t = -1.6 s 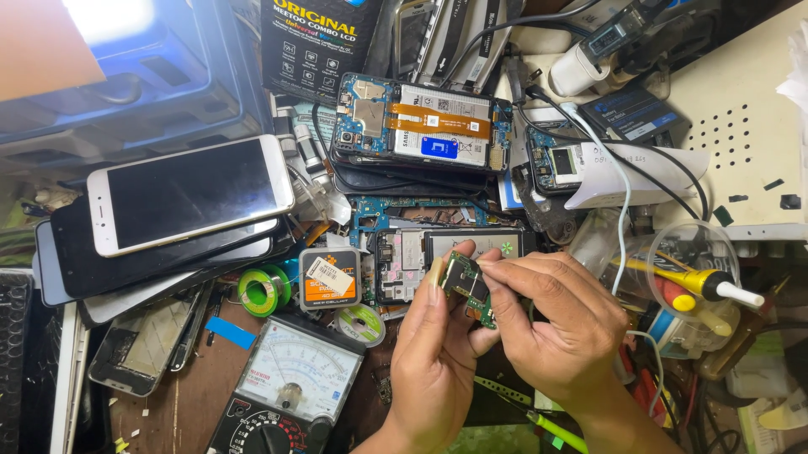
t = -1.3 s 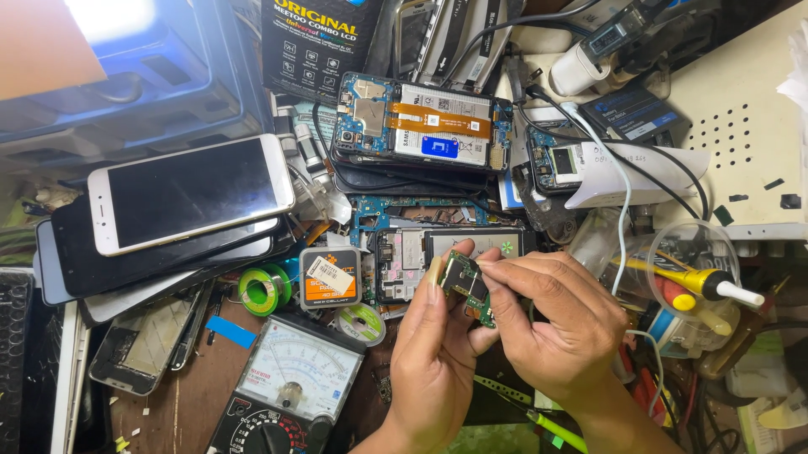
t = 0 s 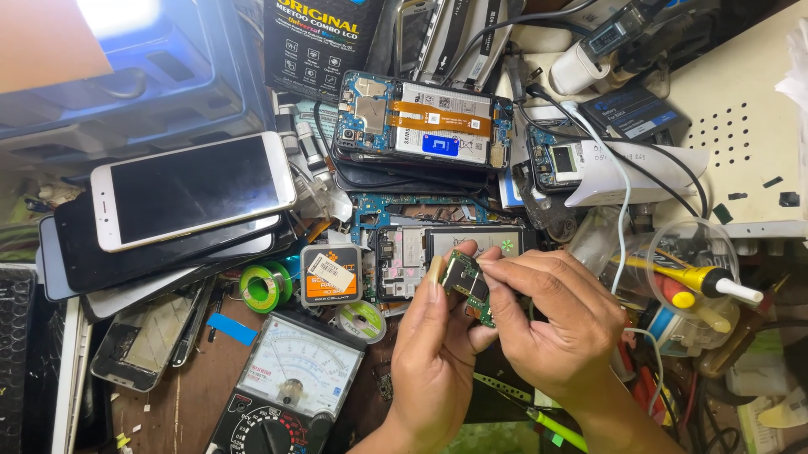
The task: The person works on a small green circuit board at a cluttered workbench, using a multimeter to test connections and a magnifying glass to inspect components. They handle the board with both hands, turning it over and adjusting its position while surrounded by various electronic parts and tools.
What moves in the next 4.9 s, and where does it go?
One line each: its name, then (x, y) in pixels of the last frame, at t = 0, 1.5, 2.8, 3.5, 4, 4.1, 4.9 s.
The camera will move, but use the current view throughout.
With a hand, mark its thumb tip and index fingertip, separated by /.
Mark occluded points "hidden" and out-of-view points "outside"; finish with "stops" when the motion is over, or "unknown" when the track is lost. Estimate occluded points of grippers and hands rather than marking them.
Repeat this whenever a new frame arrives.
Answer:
left hand: (438, 286)/(466, 246) (425, 286)/(453, 255) (434, 289)/(453, 265) (440, 298)/(459, 272) stops
right hand: (496, 270)/(488, 267) (480, 313)/(471, 302) (485, 312)/(470, 291) (483, 305)/(469, 292) stops

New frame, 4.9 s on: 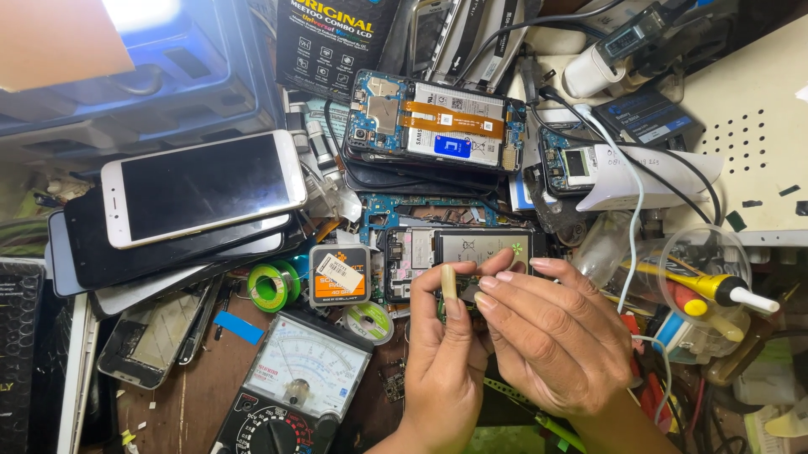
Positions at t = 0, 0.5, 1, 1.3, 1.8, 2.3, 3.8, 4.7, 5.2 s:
small green circuit board: (468, 291) (475, 295) (484, 299) (481, 298) (480, 296) (476, 296) (458, 291) (481, 308) (475, 325)
small thin metal blade: hidden hidden hidden hidden hidden hidden hidden (518, 277) (557, 293)
left hand: (457, 304)/(471, 278) (452, 292)/(478, 268) (456, 290)/(484, 269) (452, 288)/(480, 265) (449, 288)/(480, 259) (450, 290)/(481, 260) (463, 293)/(478, 266) (452, 284)/(477, 265) (433, 285)/(489, 282)
right hand: (493, 307)/(483, 300) (488, 290)/(487, 290) (497, 281)/(499, 273) (495, 278)/(496, 273) (492, 278)/(493, 273) (489, 277)/(490, 274) (485, 278)/(488, 278) (528, 286)/(538, 279) (566, 307)/(589, 301)

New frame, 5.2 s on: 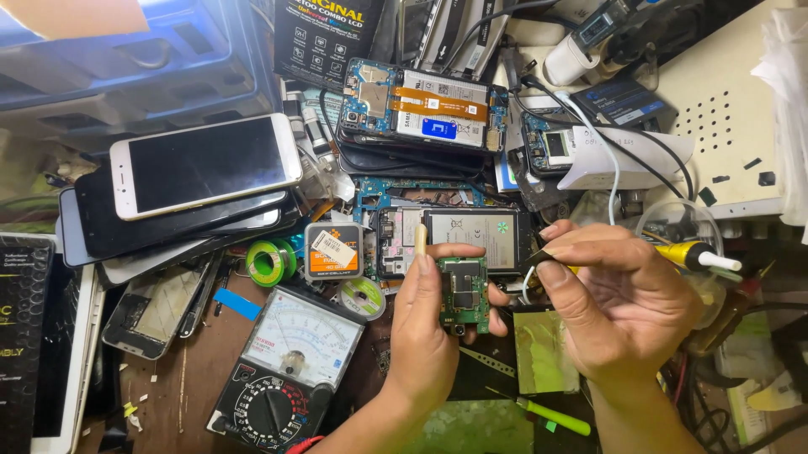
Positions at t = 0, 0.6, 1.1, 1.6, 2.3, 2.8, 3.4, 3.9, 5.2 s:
small green circuit board: (463, 294) (462, 302) (450, 295) (434, 304) (483, 360) (471, 358) (468, 353) (465, 349) (441, 323)
small reflective display panel: (544, 352) (544, 352) (544, 352) (544, 352) (544, 352) (544, 352) (544, 352) (544, 352) (567, 366)
small thin metal blade: (537, 256) (509, 307) hidden hidden hidden hidden hidden hidden hidden
left hand: (423, 256)/(476, 255) (411, 258)/(483, 267) (402, 260)/(464, 259) (384, 285)/(437, 259) (446, 305)/(509, 329) (424, 293)/(498, 330) (426, 305)/(493, 325) (437, 308)/(486, 315) (423, 322)/(431, 299)
right hand: (545, 268)/(565, 261) (528, 313)/(530, 313) (570, 350)/(567, 343) (501, 361)/(483, 360) outside/(557, 405) outside/(568, 390) (503, 428)/(517, 389) (531, 386)/(560, 370) (543, 357)/(591, 329)

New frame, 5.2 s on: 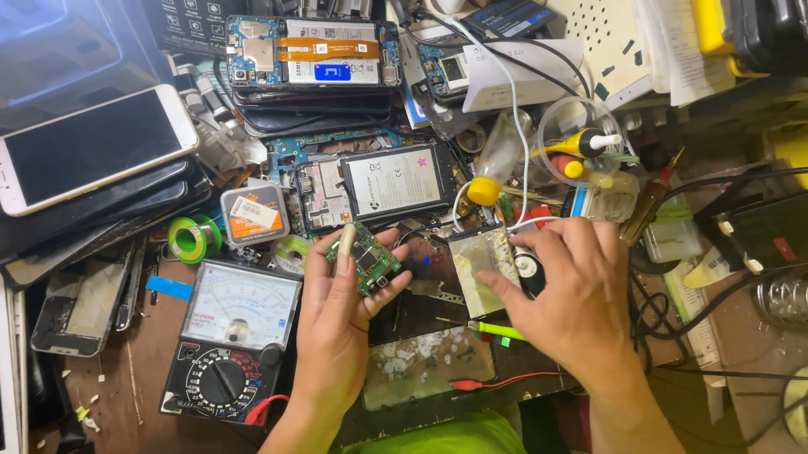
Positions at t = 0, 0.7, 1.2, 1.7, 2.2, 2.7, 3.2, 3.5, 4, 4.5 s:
small green circuit board: (367, 260) (376, 264) (371, 297) (365, 299) (365, 300) (381, 295) (384, 291) (377, 289) (377, 288) (384, 289)
small reflective display panel: (487, 271) (481, 291) (405, 340) stops
left hand: (346, 260)/(355, 240) (414, 279)/(378, 240) (413, 307)/(380, 263) (406, 305)/(373, 269) (408, 318)/(371, 270) (356, 278)/(380, 262) (362, 282)/(388, 253) (349, 270)/(376, 245) (348, 269)/(375, 249) (363, 283)/(382, 252)
right hand: (481, 278)/(519, 241) (498, 288)/(520, 276) (486, 274)/(470, 270) (457, 278)/(448, 272) (443, 276)/(440, 282) (405, 282)/(409, 281) (402, 275)/(406, 274) (408, 272)/(411, 273) (405, 275)/(408, 279) (401, 273)/(405, 273)

